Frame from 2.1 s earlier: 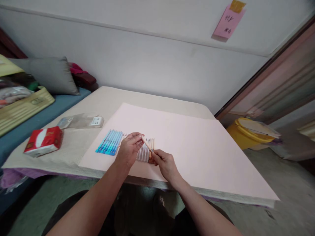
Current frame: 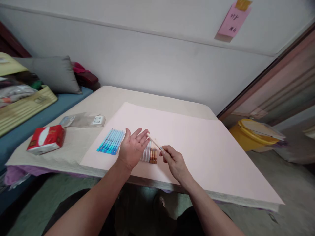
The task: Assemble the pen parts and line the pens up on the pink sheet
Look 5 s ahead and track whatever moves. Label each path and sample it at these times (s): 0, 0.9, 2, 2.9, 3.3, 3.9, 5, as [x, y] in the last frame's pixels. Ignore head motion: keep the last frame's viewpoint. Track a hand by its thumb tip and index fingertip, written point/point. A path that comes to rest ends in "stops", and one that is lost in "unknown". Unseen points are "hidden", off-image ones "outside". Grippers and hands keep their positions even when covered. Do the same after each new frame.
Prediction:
peach pen with orange-brown end: [156, 144] [151, 149] stops
left hand: [128, 129]/[141, 128] [128, 128]/[140, 126] [131, 128]/[141, 126] [132, 129]/[140, 127] stops

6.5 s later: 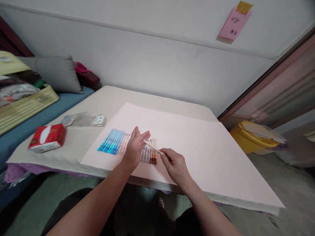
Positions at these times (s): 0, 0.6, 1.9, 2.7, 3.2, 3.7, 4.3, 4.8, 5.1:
left hand: [136, 129]/[139, 127] [137, 130]/[138, 125] [145, 136]/[145, 137] [144, 136]/[143, 138] [142, 133]/[144, 137] [143, 135]/[144, 136] [143, 136]/[145, 136] [138, 131]/[144, 133] [130, 127]/[141, 127]

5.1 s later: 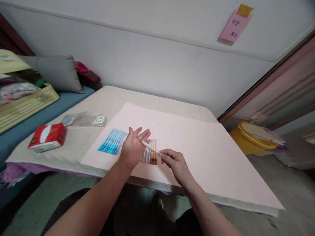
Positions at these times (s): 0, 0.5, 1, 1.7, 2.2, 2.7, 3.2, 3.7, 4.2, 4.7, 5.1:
left hand: [131, 128]/[142, 127] [131, 128]/[143, 126] [133, 129]/[143, 126] [135, 129]/[143, 126] [141, 131]/[140, 123] [135, 129]/[137, 119] [132, 127]/[140, 120] [144, 133]/[145, 134] [146, 135]/[147, 137] [147, 137]/[148, 138] [145, 135]/[146, 134]

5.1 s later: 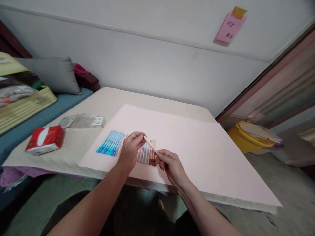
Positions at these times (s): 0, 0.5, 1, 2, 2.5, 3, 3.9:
peach pen with orange-brown end: [152, 146] [152, 147] [152, 147] [152, 147] [149, 145] [145, 145] [160, 148]
left hand: [144, 136]/[145, 135] [143, 136]/[144, 137] [145, 137]/[146, 138] [147, 139]/[147, 140] [149, 139]/[150, 142] [145, 136]/[144, 141] [145, 137]/[144, 138]

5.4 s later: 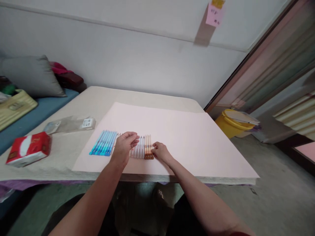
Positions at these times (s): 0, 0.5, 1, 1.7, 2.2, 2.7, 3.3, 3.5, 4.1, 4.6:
left hand: [138, 134]/[137, 135] [162, 171]/[164, 163] [160, 195]/[164, 176] [103, 199]/[106, 177] outside/[110, 199] outside/[138, 195] [137, 186]/[132, 166] [136, 184]/[132, 165] [142, 183]/[136, 168] [143, 172]/[137, 161]
right hand: [155, 150]/[153, 147] [160, 151]/[162, 142] [159, 150]/[162, 142] [162, 166]/[163, 153] [162, 188]/[166, 164] [162, 188]/[166, 163] [163, 188]/[166, 163] [163, 187]/[166, 163] [163, 182]/[166, 164] [164, 180]/[166, 163]

